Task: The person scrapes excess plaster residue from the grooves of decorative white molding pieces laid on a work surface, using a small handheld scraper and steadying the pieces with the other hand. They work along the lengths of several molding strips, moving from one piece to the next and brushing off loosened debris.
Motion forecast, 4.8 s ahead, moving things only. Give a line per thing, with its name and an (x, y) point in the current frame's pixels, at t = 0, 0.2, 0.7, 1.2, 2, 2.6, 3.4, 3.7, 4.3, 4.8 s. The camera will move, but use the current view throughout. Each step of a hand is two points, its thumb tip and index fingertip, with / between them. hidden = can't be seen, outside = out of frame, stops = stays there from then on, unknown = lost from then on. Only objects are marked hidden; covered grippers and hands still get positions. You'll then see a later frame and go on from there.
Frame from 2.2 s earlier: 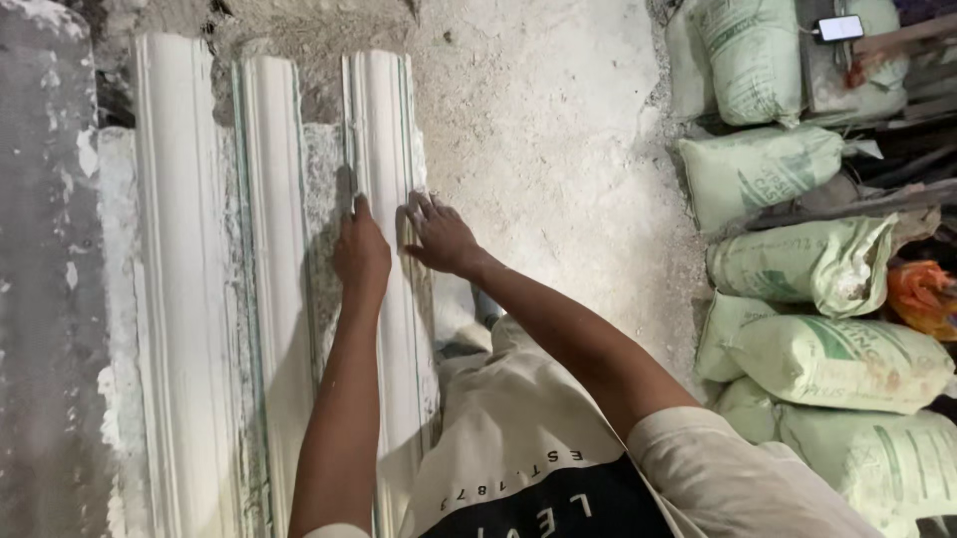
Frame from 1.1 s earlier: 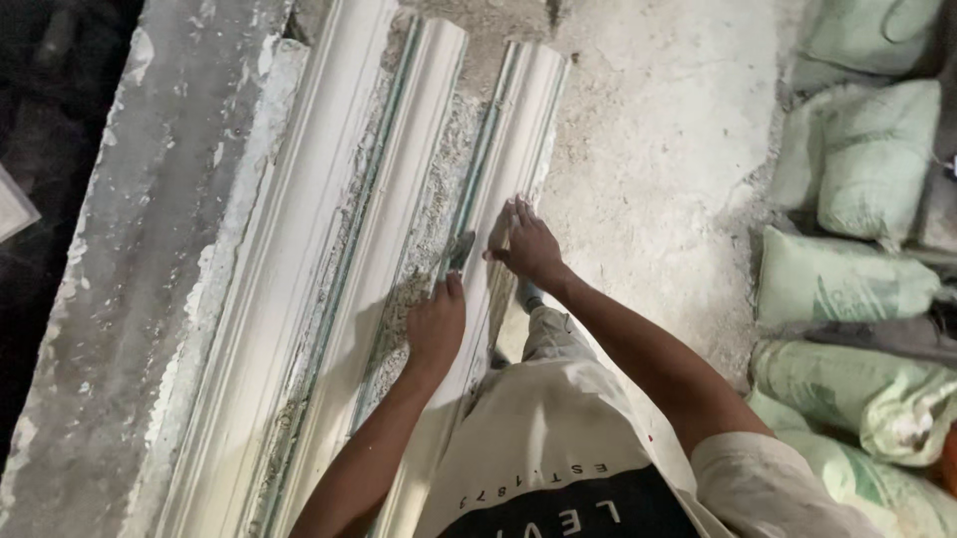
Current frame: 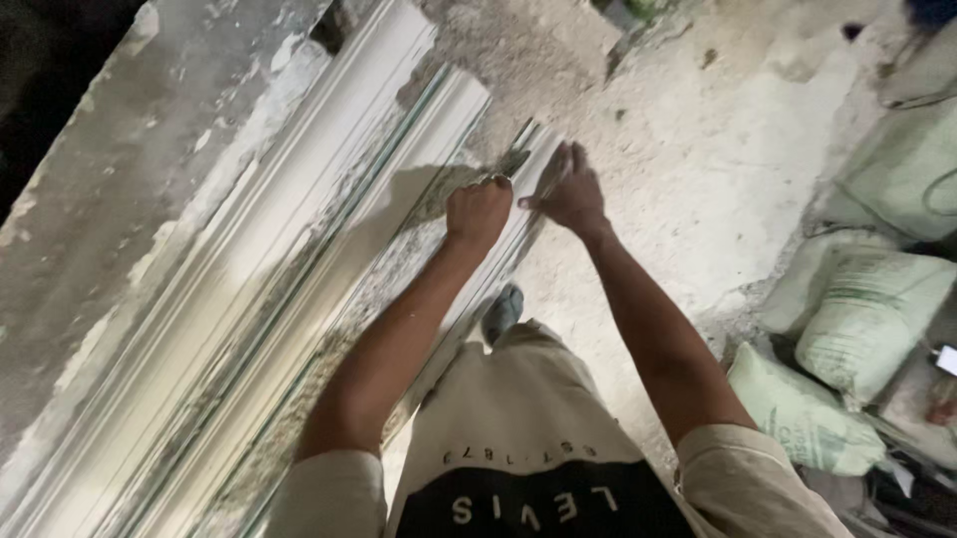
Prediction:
small metal scraper with a dark handle: (505, 170) (457, 244) (499, 171) (515, 138) outside outside outside outside outside outside
left hand: (498, 188)/(497, 192) (442, 270)/(443, 260) (494, 190)/(490, 186) (512, 156)/(509, 149) outside outside outside outside outside outside
right hand: (520, 208)/(570, 140) (518, 211)/(572, 145) (519, 215)/(570, 150) (516, 212)/(561, 145) (336, 433)/(343, 414) outside outside outside outside outside

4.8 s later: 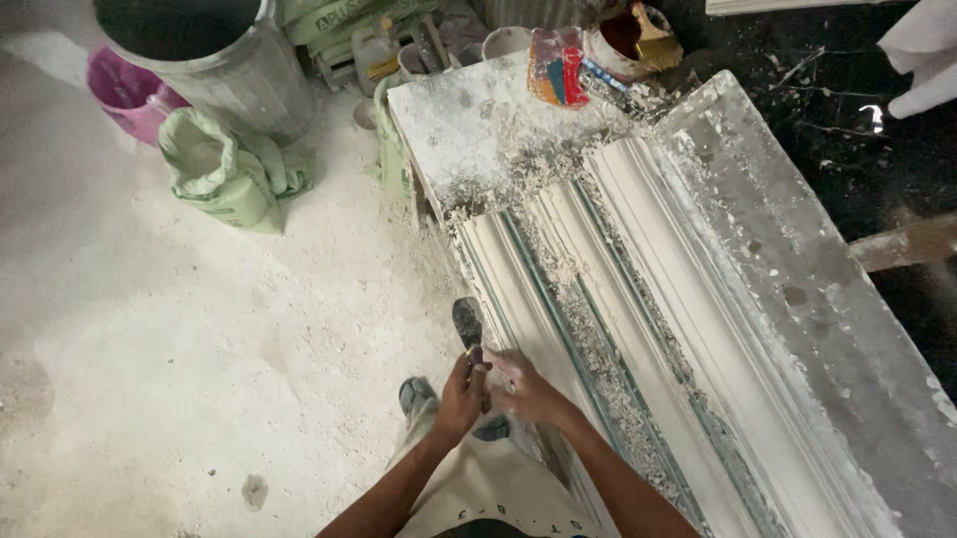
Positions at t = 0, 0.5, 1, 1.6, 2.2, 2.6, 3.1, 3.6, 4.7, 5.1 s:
small metal scraper with a dark handle: (470, 332) (456, 292) (469, 293) (458, 316) (468, 328) (451, 323) (470, 331) (480, 333) (470, 346) (477, 369)
left hand: (482, 362)/(486, 362) (461, 326)/(451, 307) (473, 326)/(463, 300) (465, 327)/(468, 338) (458, 330)/(457, 345) (448, 336)/(448, 341) (470, 335)/(465, 334) (485, 344)/(484, 347) (465, 368)/(464, 357) (479, 394)/(474, 382)
right hand: (493, 390)/(489, 348) (508, 311)/(526, 277) (509, 312)/(527, 279) (502, 298)/(517, 265) (502, 299)/(518, 270) (502, 299)/(518, 268) (505, 300)/(519, 269) (504, 301)/(519, 270) (500, 299)/(514, 268) (492, 295)/(506, 262)

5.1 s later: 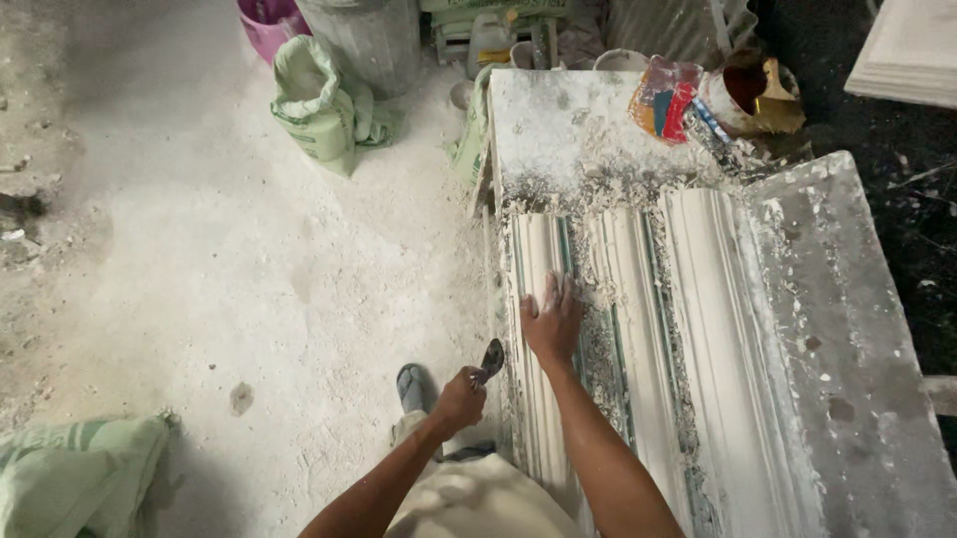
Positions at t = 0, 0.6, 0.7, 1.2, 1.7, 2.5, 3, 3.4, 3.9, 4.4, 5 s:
small metal scraper with a dark handle: (489, 363) (501, 352) (502, 354) (488, 337) (507, 304) (509, 285) (507, 273) (506, 268) (448, 335) (464, 297) (497, 272)
left hand: (482, 387)/(482, 375) (506, 363)/(505, 356) (507, 367)/(510, 361) (467, 360)/(471, 348) (494, 354)/(498, 314) (494, 332)/(503, 297) (498, 303)/(503, 274) (498, 286)/(504, 255) (436, 362)/(434, 342) (438, 316)/(443, 298) (470, 255)/(481, 271)
right hand: (529, 297)/(554, 271) (535, 303)/(560, 278) (536, 305)/(562, 280) (536, 311)/(561, 287) (538, 311)/(559, 289) (533, 311)/(557, 289) (532, 311)/(557, 289) (532, 309)/(557, 288) (533, 306)/(556, 283) (529, 310)/(552, 287) (523, 413)/(547, 405)

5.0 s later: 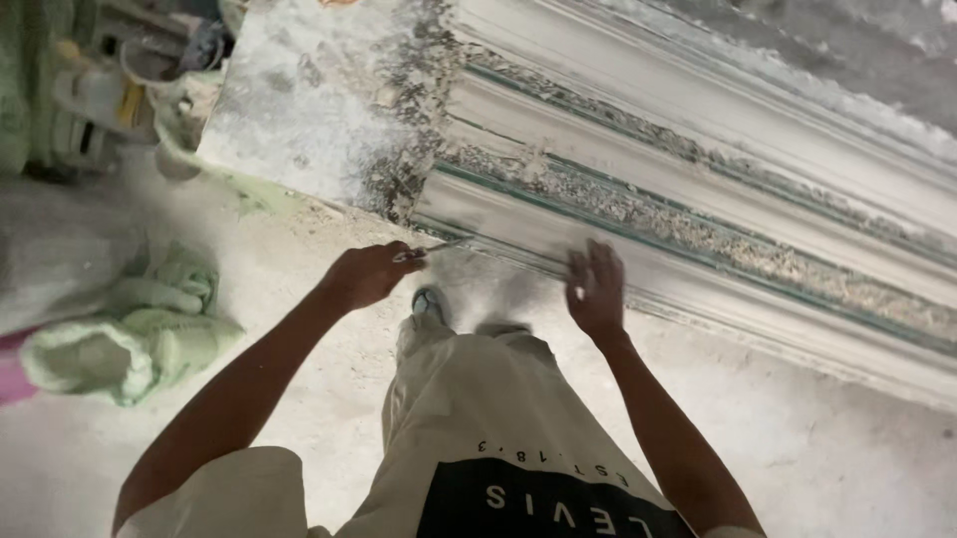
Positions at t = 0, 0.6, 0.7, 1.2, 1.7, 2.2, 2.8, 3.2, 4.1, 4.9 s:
small metal scraper with a dark handle: (434, 248) (435, 239) (427, 238) (435, 238) (474, 256) (521, 268) (554, 278) (392, 257) (531, 274) (554, 284)
left hand: (406, 269)/(426, 264) (392, 249)/(410, 246) (394, 251)/(410, 247) (418, 256)/(433, 252) (447, 271)/(459, 267) (479, 281)/(496, 272) (521, 297)/(528, 290) (395, 292)/(372, 265) (506, 306)/(505, 281) (516, 307)/(531, 297)
right hand: (571, 277)/(576, 253) (602, 292)/(639, 272) (600, 291)/(637, 272) (597, 294)/(636, 274) (595, 291)/(637, 271) (596, 290)/(636, 270) (607, 289)/(631, 272) (509, 258)/(506, 251) (618, 276)/(624, 248) (668, 332)/(709, 324)

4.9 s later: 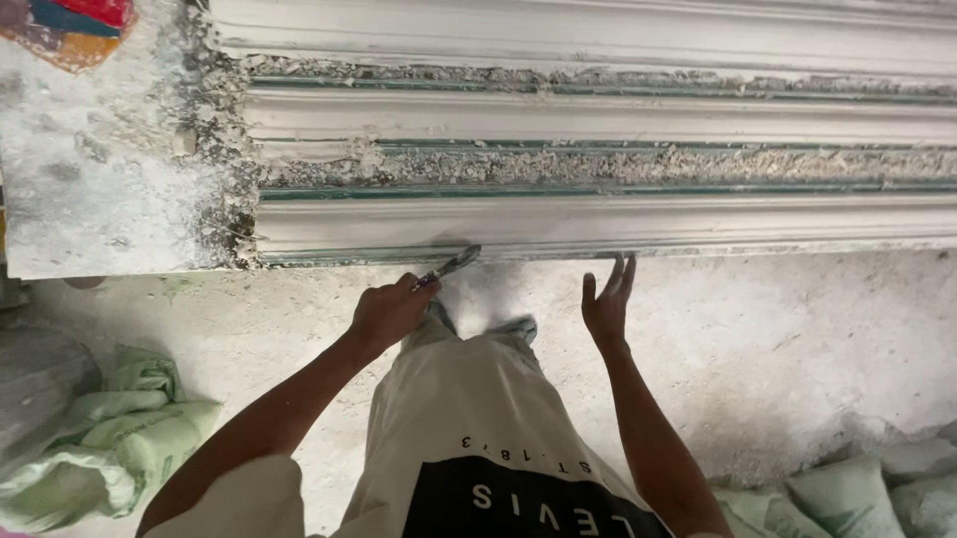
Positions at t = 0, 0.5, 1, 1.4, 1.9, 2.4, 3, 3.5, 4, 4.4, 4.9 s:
small metal scraper with a dark handle: (449, 266) (468, 264) (415, 260) (443, 261) (459, 258) (459, 259) (586, 256) (557, 256) (618, 257) (731, 251) (760, 254)
left hand: (417, 303)/(430, 287) (427, 300)/(445, 281) (379, 291)/(392, 281) (399, 287)/(410, 277) (427, 291)/(441, 279) (447, 288)/(457, 277) (562, 279)/(559, 275) (540, 282)/(551, 271) (594, 287)/(600, 275) (703, 272)/(710, 263) (752, 274)/(740, 274)
right hand: (585, 271)/(623, 247) (578, 266)/(619, 245) (579, 268)/(617, 247) (586, 273)/(617, 251) (592, 274)/(620, 247) (598, 270)/(632, 241) (607, 273)/(645, 243) (619, 289)/(613, 286) (696, 311)/(690, 304) (762, 258)/(804, 235) (744, 293)/(744, 276)

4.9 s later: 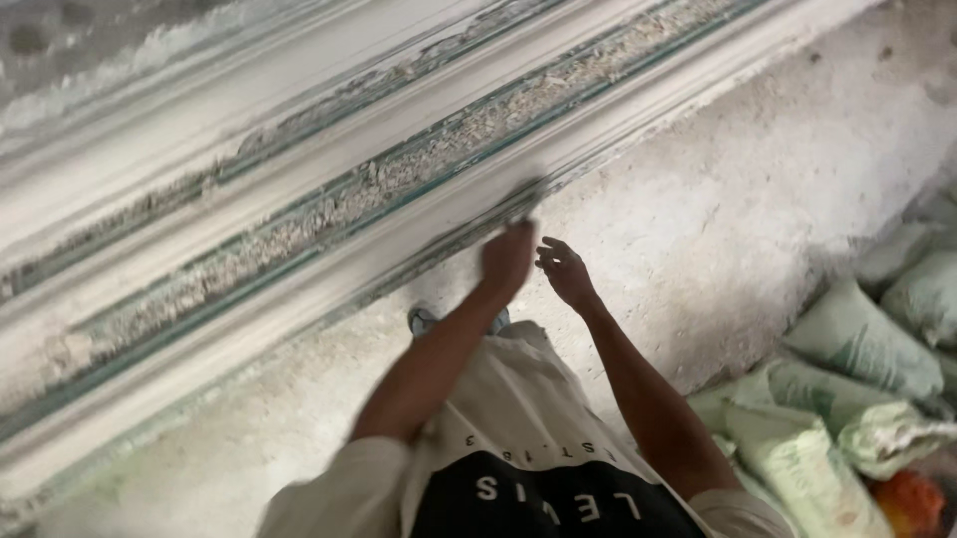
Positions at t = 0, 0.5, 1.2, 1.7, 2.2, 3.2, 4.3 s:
small metal scraper with a dark handle: (529, 205) (489, 232) (499, 220) (581, 168) (569, 178) (667, 121) (688, 97)
left hand: (532, 228)/(526, 231) (478, 266)/(485, 251) (489, 254)/(494, 241) (577, 198)/(583, 184) (574, 209)/(577, 187) (668, 146)/(663, 143) (688, 119)/(686, 113)
right hand: (537, 248)/(534, 230) (587, 251)/(582, 237) (643, 162)/(633, 150) (662, 145)/(660, 127) (666, 131)/(680, 99) (716, 142)/(715, 125) (722, 150)/(707, 142)

